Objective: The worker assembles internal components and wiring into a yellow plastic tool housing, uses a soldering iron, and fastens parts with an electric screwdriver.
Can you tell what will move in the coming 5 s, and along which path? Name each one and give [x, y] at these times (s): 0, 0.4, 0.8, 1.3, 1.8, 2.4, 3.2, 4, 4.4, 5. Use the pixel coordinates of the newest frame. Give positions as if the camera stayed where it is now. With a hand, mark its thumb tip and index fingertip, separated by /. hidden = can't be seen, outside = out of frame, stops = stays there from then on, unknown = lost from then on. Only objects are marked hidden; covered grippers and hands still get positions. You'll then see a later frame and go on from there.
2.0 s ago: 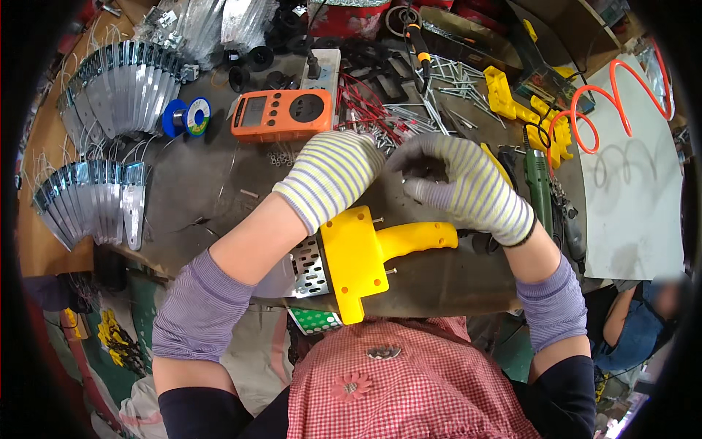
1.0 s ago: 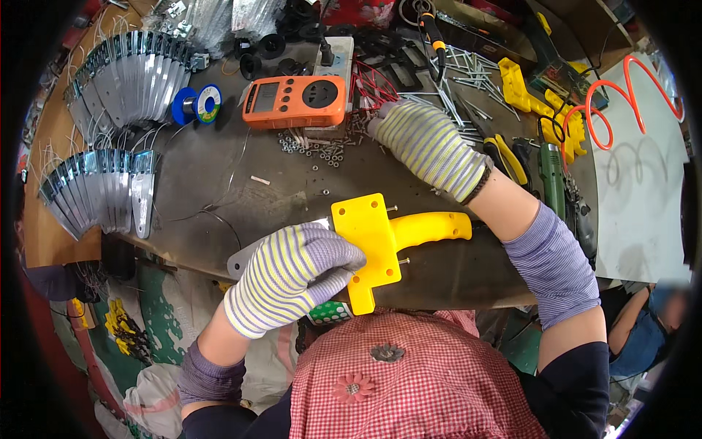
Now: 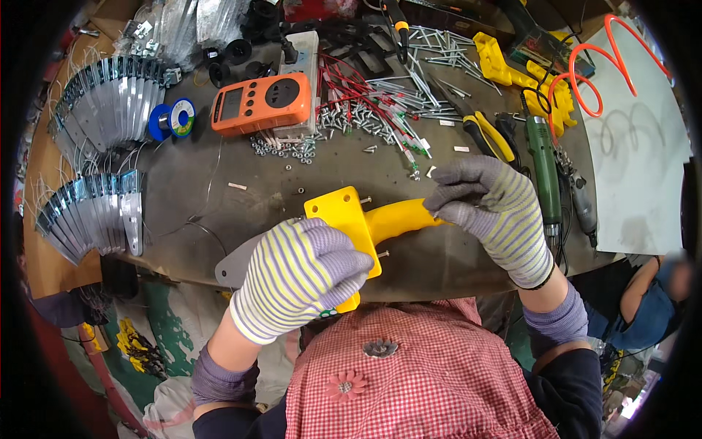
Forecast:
yellow pipe welding tool with metal heating plate: [347, 228] [344, 228] [343, 218] [352, 225] [347, 210] [346, 234] [346, 235] [340, 234] stops
green electric screwdriver: [544, 168] [544, 168] [544, 168] [544, 168] [544, 168] [553, 162] [626, 249] [608, 224] [592, 218] [585, 226]
left hand: [358, 279]/[362, 263] [354, 294]/[371, 280] [357, 285]/[366, 272] [352, 276]/[356, 268] [371, 281]/[386, 268] [418, 242]/[424, 206] [438, 238]/[436, 188] [428, 237]/[424, 202] [428, 240]/[413, 211] [430, 240]/[416, 215]
right hand: [444, 212]/[437, 177] [466, 217]/[479, 168] [438, 244]/[428, 226] [370, 142]/[347, 129] [438, 189]/[421, 153] [539, 178]/[560, 148] [613, 249]/[561, 120] [579, 238]/[538, 141] [548, 233]/[497, 184] [520, 252]/[512, 167]

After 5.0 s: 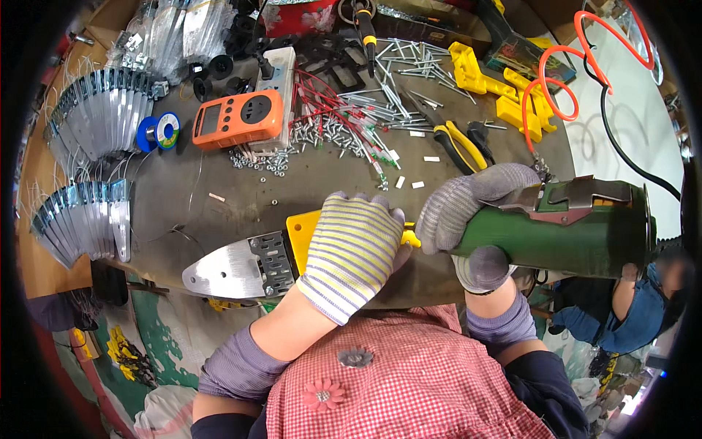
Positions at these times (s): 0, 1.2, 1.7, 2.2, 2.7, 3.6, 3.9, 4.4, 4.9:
yellow pipe welding tool with metal heating plate: [313, 244] [312, 240] [342, 268] [345, 259] [352, 260] [363, 254] [379, 293] [373, 300] [380, 298]
green electric screwdriver: [543, 230] [547, 253] [539, 280] [507, 348] [494, 361] [450, 414] [486, 390] [532, 336] [528, 378]
left hand: [401, 249]/[387, 226] [396, 248]/[385, 226] [379, 231]/[376, 187] [342, 243]/[323, 215] [353, 244]/[326, 211] [356, 238]/[333, 208] [369, 280]/[360, 234] [381, 282]/[379, 242] [368, 286]/[372, 243]
right hand: [478, 259]/[474, 175] [455, 293]/[463, 197] [470, 308]/[468, 198] [447, 362]/[421, 300] [438, 400]/[409, 337] [385, 405]/[382, 368] outside [576, 301]/[561, 291] [462, 302]/[440, 279]

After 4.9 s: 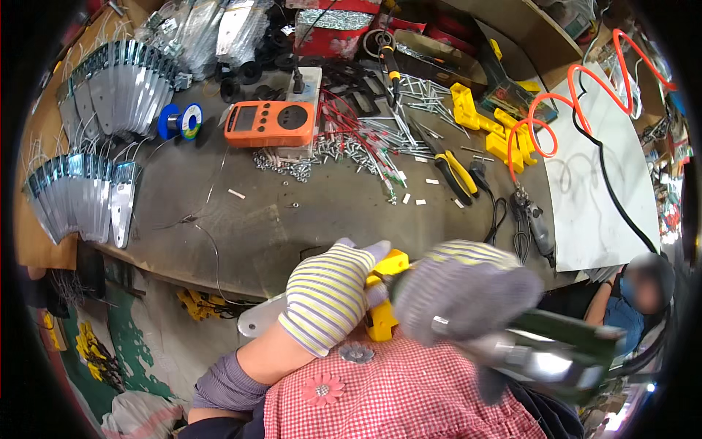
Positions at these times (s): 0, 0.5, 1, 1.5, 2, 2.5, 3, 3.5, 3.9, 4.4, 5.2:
yellow pipe welding tool with metal heating plate: [383, 299] [383, 298] [383, 297] [365, 280] [361, 276] [361, 277] [357, 277] stops
green electric screwdriver: [526, 342] [527, 316] [519, 323] [543, 258] [490, 229] [475, 229] [468, 228] [468, 230] [469, 231] [470, 231] [468, 224]
left hand: [373, 287]/[376, 248] [381, 289]/[372, 249] [383, 293]/[376, 253] [359, 270]/[354, 232] [350, 270]/[340, 233] [351, 270]/[342, 235] [283, 214]/[274, 210] [296, 247]/[293, 241] [311, 272]/[307, 268] [309, 274]/[309, 261] [308, 269]/[313, 260]
right hand: [462, 289]/[444, 271] [510, 317]/[482, 305] [472, 342]/[454, 322] [591, 292]/[564, 227] [532, 210]/[515, 201] [521, 206]/[501, 198] [517, 205]/[495, 197] [517, 204]/[496, 196] [519, 205]/[497, 200] [518, 204]/[496, 201] [510, 199]/[491, 189]

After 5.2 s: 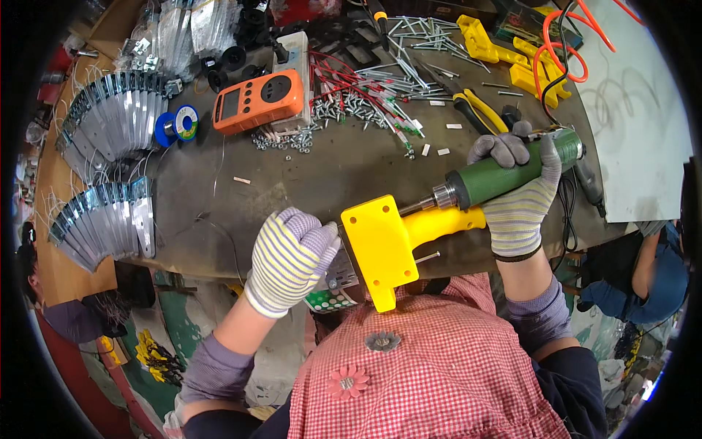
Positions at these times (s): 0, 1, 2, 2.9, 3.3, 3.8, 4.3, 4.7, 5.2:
green electric screwdriver: [507, 173] [538, 228] [529, 232] [525, 222] [520, 224] stops
left hand: [329, 242]/[331, 232] [325, 238]/[329, 231] [277, 164]/[276, 156] [349, 291]/[341, 287] [353, 287]/[343, 285] [355, 289]/[346, 276] stops
right hand: [552, 140]/[529, 130] [585, 204]/[569, 193] [581, 201]/[558, 188] [575, 190]/[554, 179] [568, 193]/[548, 182] [566, 191]/[547, 178] stops

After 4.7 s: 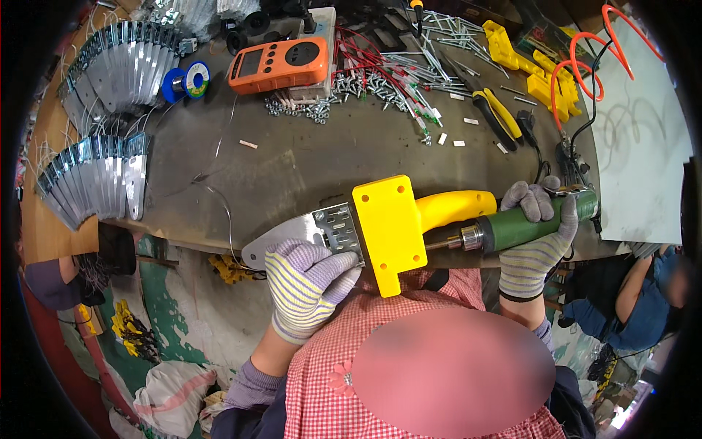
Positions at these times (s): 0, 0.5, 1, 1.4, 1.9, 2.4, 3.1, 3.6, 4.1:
yellow pipe welding tool with metal heating plate: [388, 229] [388, 229] [388, 229] [388, 229] [388, 229] [387, 225] [372, 195] [311, 221] [319, 220]
green electric screwdriver: [526, 223] [526, 221] [526, 224] [527, 223] [526, 227] [524, 224] [551, 138] [545, 132] hidden
left hand: [353, 274]/[350, 259] [353, 273]/[350, 257] [356, 274]/[349, 259] [356, 273]/[351, 259] [352, 272]/[357, 262] [349, 274]/[349, 245] [308, 251]/[303, 189] [266, 276]/[244, 214] [254, 252]/[252, 217]
right hand: [573, 197]/[556, 182] [572, 195]/[555, 181] [572, 198]/[557, 187] [572, 198]/[556, 188] [569, 204]/[558, 192] [572, 204]/[559, 190] [546, 154]/[565, 115] [540, 152]/[556, 118] [528, 119]/[541, 97]

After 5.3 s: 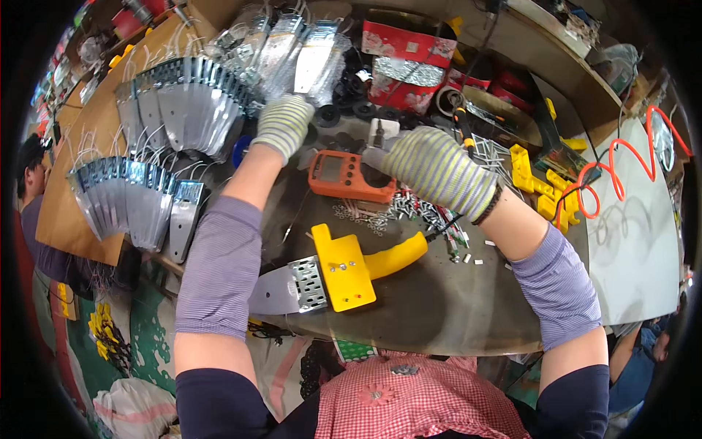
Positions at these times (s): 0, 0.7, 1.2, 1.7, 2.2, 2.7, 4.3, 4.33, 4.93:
black round dial knob: hidden [435, 297] [435, 297] [427, 295] [442, 279] [410, 281] [342, 262] stops
left hand: [301, 123]/[304, 113] [388, 237]/[394, 223] [374, 162]/[372, 125] [363, 165]/[372, 141] [370, 162]/[381, 143] [376, 162]/[387, 144] stops
right hand: [389, 167]/[382, 157] [384, 163]/[371, 148] [389, 150]/[388, 124] [421, 305]/[431, 282] [466, 275]/[441, 259] [426, 278]/[407, 256] [334, 267]/[351, 246] [333, 265]/[352, 245] [363, 271]/[349, 267]

